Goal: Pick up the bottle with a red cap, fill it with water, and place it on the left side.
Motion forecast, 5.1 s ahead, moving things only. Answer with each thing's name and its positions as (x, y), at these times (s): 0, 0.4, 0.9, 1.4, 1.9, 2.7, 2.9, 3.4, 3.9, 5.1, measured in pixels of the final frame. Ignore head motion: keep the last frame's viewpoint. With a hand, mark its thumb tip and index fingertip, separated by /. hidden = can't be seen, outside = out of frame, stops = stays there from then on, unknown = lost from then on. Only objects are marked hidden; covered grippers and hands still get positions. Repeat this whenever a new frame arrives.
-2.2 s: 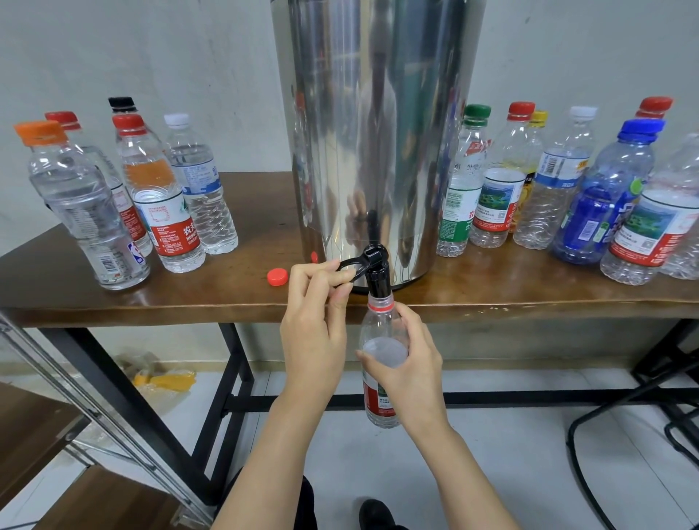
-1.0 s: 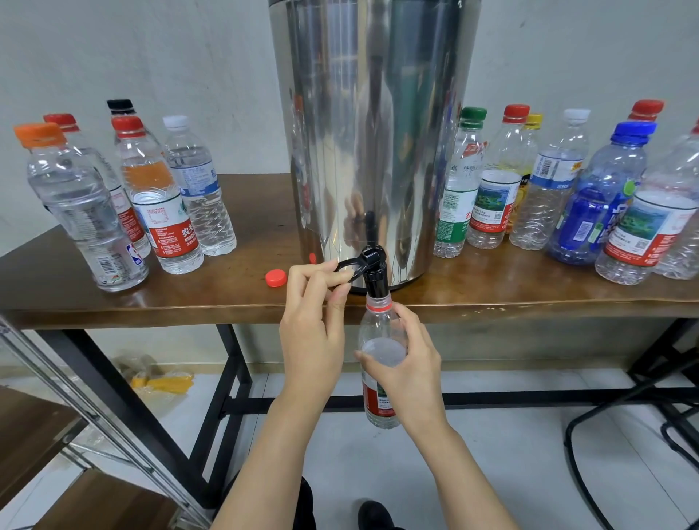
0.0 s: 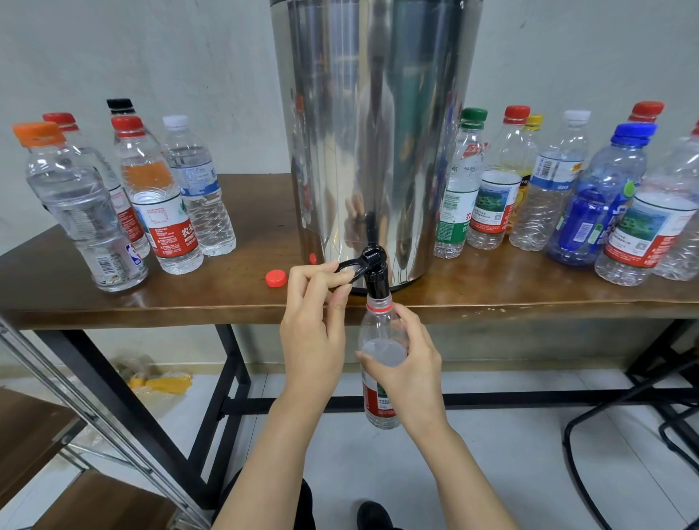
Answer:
clear water bottle with red and green label: (382, 364) (382, 364) (382, 363) (381, 364) (381, 364) (380, 363) (381, 363) (382, 361) (381, 364) (339, 380)
red bottle cap: (275, 279) (275, 279) (275, 279) (275, 279) (275, 279) (275, 279) (275, 279) (275, 279) (276, 277) (322, 310)
black dispenser tap handle: (349, 268) (349, 268) (350, 268) (349, 267) (350, 267) (352, 267) (352, 266) (373, 231) (369, 236) (369, 236)
left hand: (341, 281)/(348, 278) (341, 282)/(348, 276) (340, 282)/(349, 275) (340, 284)/(348, 276) (344, 282)/(349, 274) (343, 280)/(349, 268) (344, 279)/(352, 266) (373, 225)/(386, 208) (283, 279)/(273, 259) (332, 316)/(338, 289)
right hand: (353, 355)/(388, 302) (354, 356)/(387, 302) (355, 357)/(386, 303) (354, 356)/(386, 302) (353, 356)/(386, 304) (354, 355)/(386, 304) (354, 355)/(386, 305) (355, 355)/(386, 305) (353, 357)/(384, 307) (310, 379)/(333, 317)

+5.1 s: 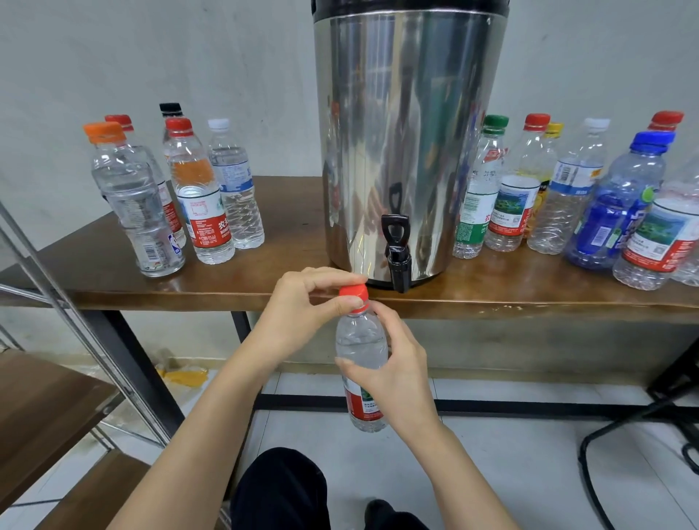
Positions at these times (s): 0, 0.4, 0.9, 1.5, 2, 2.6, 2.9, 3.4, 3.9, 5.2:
clear water bottle with red and green label: (363, 363) (355, 356) (285, 232) (267, 188) (263, 183) (274, 186) stops
red bottle cap: (353, 292) (344, 283) (279, 141) (263, 120) stops
clear water bottle with red and green label: (663, 229) (663, 229) (663, 229) (663, 229) (663, 229) (663, 229) (663, 229) (663, 229) outside (461, 284)
red bottle cap: outside outside outside outside outside outside outside outside outside (453, 187)
left hand: (359, 301)/(367, 275) (352, 284)/(354, 258) (208, 228)/(190, 216) (219, 229)/(191, 214) (225, 236)/(201, 218) (449, 190)/(458, 142) (551, 231)/(546, 206) (559, 251)/(543, 227) (557, 257)/(542, 236) (478, 199)/(479, 169)
right hand: (336, 360)/(359, 303) (326, 351)/(350, 294) (258, 218)/(291, 162) (245, 172)/(278, 135) (255, 195)/(278, 153) (505, 201)/(506, 172) (606, 239)/(634, 203) (661, 194)/outside (652, 194)/outside (415, 282)/(455, 222)

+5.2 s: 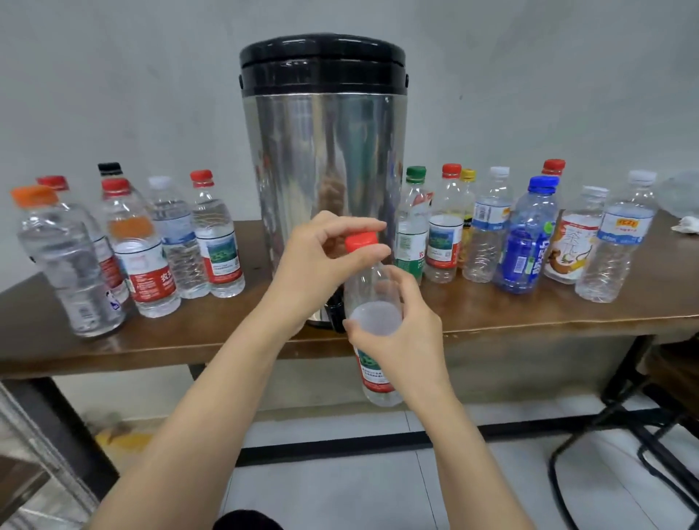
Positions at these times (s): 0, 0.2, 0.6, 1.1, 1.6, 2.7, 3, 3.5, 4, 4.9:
clear water bottle with red and green label: (376, 326) (366, 333) (370, 330) (372, 366) (351, 399) (346, 390) stops
red bottle cap: (362, 240) (357, 251) (247, 252) (247, 313) (241, 315) stops
black dispenser tap handle: (326, 275) (326, 275) (326, 275) (326, 275) (326, 272) (308, 307) (311, 300) stops
left hand: (385, 249)/(385, 222) (355, 252)/(370, 229) (263, 245)/(254, 232) (256, 306)/(246, 294) (336, 275)/(340, 254) (314, 310)/(317, 306) (302, 308)/(310, 305) stops
right hand: (343, 325)/(376, 266) (336, 332)/(368, 274) (339, 332)/(374, 282) (347, 357)/(378, 319) (327, 395)/(351, 351) (322, 384)/(352, 332) stops

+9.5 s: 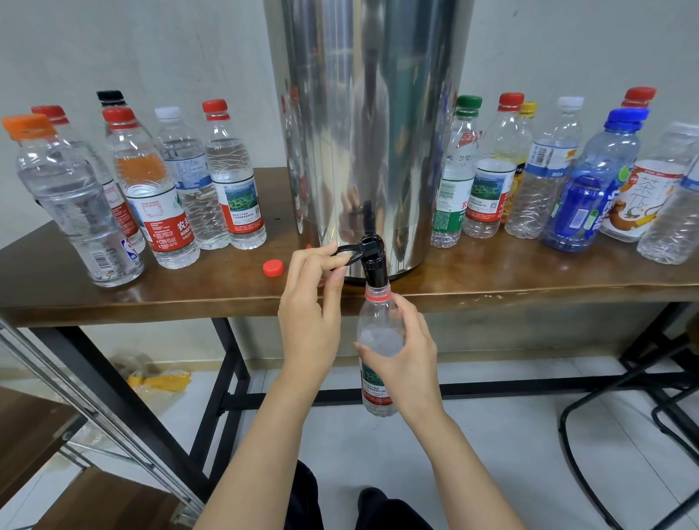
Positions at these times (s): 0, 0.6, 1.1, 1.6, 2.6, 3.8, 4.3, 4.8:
clear water bottle with red and green label: (380, 351) (380, 350) (380, 350) (380, 350) (381, 348) (379, 364) (339, 371) (310, 374)
red bottle cap: (273, 268) (273, 268) (273, 268) (273, 268) (273, 268) (288, 274) (321, 290) (303, 290)
black dispenser tap handle: (347, 254) (347, 253) (348, 253) (348, 253) (347, 252) (366, 223) stops
left hand: (333, 265)/(342, 259) (333, 266)/(340, 260) (330, 268)/(339, 261) (331, 267)/(340, 260) (341, 256)/(351, 248) (302, 273)/(292, 262) (331, 295)/(331, 271) (306, 284)/(320, 271)
right hand: (354, 347)/(385, 292) (355, 347)/(385, 293) (356, 347)/(385, 294) (356, 347)/(385, 293) (354, 345)/(385, 293) (352, 359)/(377, 307) (314, 366)/(334, 303) (290, 365)/(309, 302)

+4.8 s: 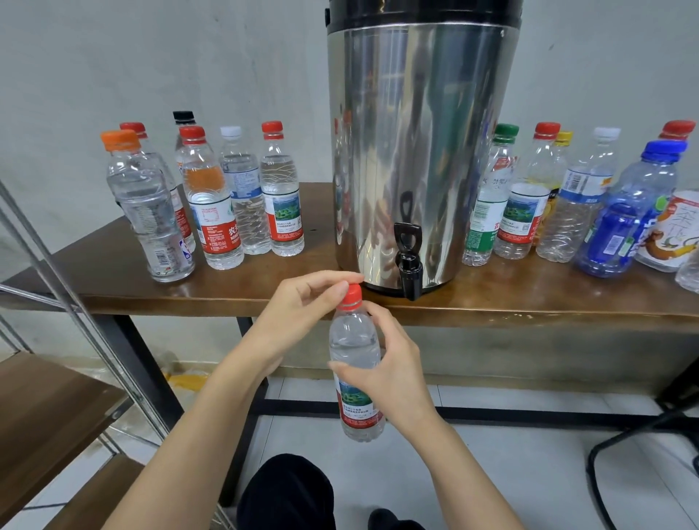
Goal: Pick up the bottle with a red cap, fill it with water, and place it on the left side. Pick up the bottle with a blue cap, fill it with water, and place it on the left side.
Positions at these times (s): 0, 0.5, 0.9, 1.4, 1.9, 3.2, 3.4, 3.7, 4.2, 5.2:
clear water bottle with red and green label: (356, 367) (296, 277) (246, 211) (239, 206) (236, 200) (383, 185) stops
red bottle cap: (349, 293) (299, 197) (246, 141) (239, 140) (231, 137) (238, 131) stops
blue bottle with blue cap: (629, 212) (629, 212) (629, 212) (629, 212) (629, 212) (629, 212) (629, 212) (629, 212) (628, 215) (558, 265)
left hand: (350, 288)/(362, 278) (228, 228)/(226, 216) (184, 236)/(136, 227) (193, 246)/(132, 231) (195, 248)/(137, 234) (563, 240)/(561, 220) (569, 257)/(564, 235) (561, 266)/(559, 246) (557, 264)/(554, 246) (574, 168)/(577, 135)
right hand: (328, 364)/(350, 306) (281, 282)/(306, 212) (228, 207)/(262, 157) (249, 258)/(275, 202) (242, 247)/(267, 200) (609, 257)/(630, 217) (622, 246)/(673, 197) (614, 212)/(697, 170) (600, 204)/(680, 180) (525, 266)/(616, 188)

